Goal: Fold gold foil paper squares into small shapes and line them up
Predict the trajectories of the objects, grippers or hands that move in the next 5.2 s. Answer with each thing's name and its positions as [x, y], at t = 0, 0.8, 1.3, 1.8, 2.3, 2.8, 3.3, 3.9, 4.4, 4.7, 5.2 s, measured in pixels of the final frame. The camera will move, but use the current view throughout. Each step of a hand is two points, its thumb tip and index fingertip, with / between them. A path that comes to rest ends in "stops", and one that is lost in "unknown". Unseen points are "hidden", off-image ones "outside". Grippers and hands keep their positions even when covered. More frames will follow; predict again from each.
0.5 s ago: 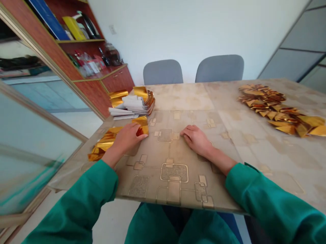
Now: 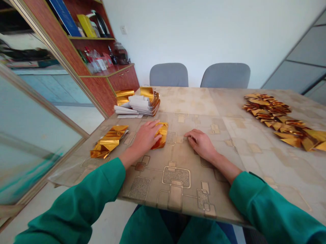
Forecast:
gold foil paper square: [161, 135] [191, 131] [194, 153] [191, 147] stops
left hand: [159, 134]/[162, 127] [180, 129]/[183, 129] [185, 157]/[190, 156] [187, 154]/[187, 136] [196, 181]/[195, 152] [196, 183]/[196, 155] [196, 183]/[196, 155] [196, 183]/[196, 155] [195, 181]/[196, 155] [190, 178]/[195, 154] [188, 160]/[191, 156]
right hand: [191, 138]/[185, 138] [193, 130]/[193, 132] [203, 158]/[198, 157] [196, 148]/[203, 153] [197, 147]/[204, 151] [197, 144]/[203, 149] [199, 144]/[202, 147] [200, 143]/[202, 147] [201, 156]/[199, 158] [203, 158]/[200, 158] [200, 158]/[201, 158]

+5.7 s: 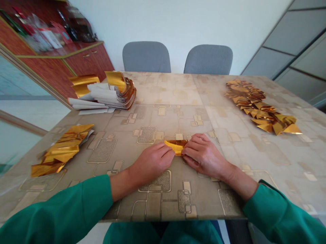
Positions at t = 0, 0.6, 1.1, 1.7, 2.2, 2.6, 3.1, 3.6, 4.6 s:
left hand: [173, 155]/[173, 156] [171, 153]/[174, 150] [172, 150]/[174, 150] [186, 193]/[182, 156] [185, 191]/[181, 155] [185, 189]/[181, 153] [185, 188]/[180, 152] [184, 185]/[180, 151] [174, 181]/[171, 152]
right hand: [184, 155]/[184, 157] [183, 150]/[184, 152] [182, 148]/[185, 152] [182, 146]/[186, 150] [180, 145]/[186, 148] [179, 144]/[186, 148] [180, 142]/[184, 146] [179, 141]/[184, 146] [184, 156]/[181, 151]

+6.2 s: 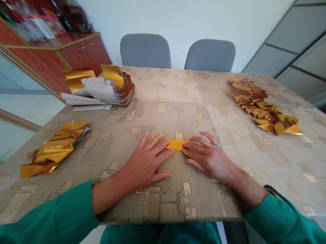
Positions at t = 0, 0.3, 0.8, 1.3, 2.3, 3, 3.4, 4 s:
left hand: [173, 174]/[174, 151] [166, 170]/[167, 150] [172, 147]/[175, 139] [171, 152]/[171, 153] [173, 157]/[172, 151] [172, 151]/[168, 151] [171, 150]/[166, 151] [170, 151]/[165, 151]
right hand: [187, 159]/[181, 152] [191, 156]/[187, 152] [188, 150]/[185, 143] [188, 149]/[192, 155] [184, 155]/[183, 153] [186, 149]/[188, 152] [186, 148]/[190, 151] [186, 147]/[190, 150]

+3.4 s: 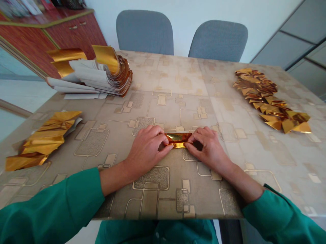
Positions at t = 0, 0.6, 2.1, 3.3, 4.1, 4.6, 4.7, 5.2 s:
gold foil paper square: [178, 140] [178, 141] [178, 139] [178, 140] [180, 142] [179, 147] stops
left hand: [171, 145]/[165, 146] [170, 146]/[165, 146] [180, 176]/[180, 150] [170, 174]/[172, 150] [174, 153]/[174, 148] [174, 155]/[173, 156] [174, 158]/[174, 157] [173, 159]/[171, 160]
right hand: [187, 143]/[190, 146] [186, 143]/[191, 146] [185, 152]/[184, 154] [192, 151]/[190, 151] [183, 149]/[183, 147] [184, 156]/[189, 154] [187, 148]/[187, 145] [181, 150]/[183, 149]

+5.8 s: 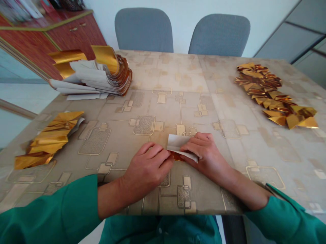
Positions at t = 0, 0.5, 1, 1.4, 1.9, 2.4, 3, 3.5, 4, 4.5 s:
gold foil paper square: [179, 147] [180, 145] [181, 150] [182, 151] [182, 151] [183, 151] [183, 157] [183, 157] [186, 157] [186, 155]
left hand: [171, 161]/[172, 159] [171, 161]/[169, 161] [180, 175]/[180, 156] [178, 173]/[177, 157] [174, 169]/[177, 158] [180, 171]/[180, 159] [182, 176]/[180, 157] [180, 176]/[182, 155] [180, 176]/[182, 156] [179, 177]/[179, 155]
right hand: [177, 154]/[181, 155] [184, 156]/[181, 154] [185, 157]/[181, 153] [193, 157]/[185, 151] [200, 153]/[194, 157] [185, 141]/[179, 127] [181, 149]/[182, 149] [184, 155]/[181, 151] [189, 147]/[188, 147] [198, 140]/[195, 139]

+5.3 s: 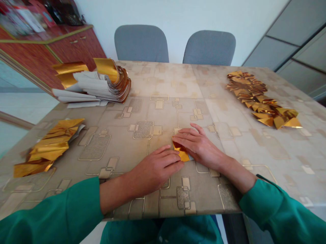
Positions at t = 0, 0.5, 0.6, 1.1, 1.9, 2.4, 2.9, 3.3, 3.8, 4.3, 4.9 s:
gold foil paper square: [182, 152] [177, 146] [178, 146] [178, 143] stops
left hand: [177, 169]/[185, 165] [178, 161]/[179, 156] [179, 159]/[177, 156] [179, 161]/[181, 154] [180, 148]/[174, 150] [179, 148]/[174, 150] [178, 149]/[174, 149] [177, 148]/[171, 147] [176, 162]/[179, 156] [175, 164]/[182, 156] [173, 163]/[183, 155]
right hand: [183, 145]/[173, 142] [186, 155]/[179, 155] [183, 159]/[180, 155] [183, 156]/[182, 158] [184, 154]/[188, 158] [185, 152]/[189, 157] [184, 152]/[187, 153] [184, 153]/[184, 152] [184, 152]/[184, 151] [185, 153]/[180, 148] [187, 150]/[182, 150]

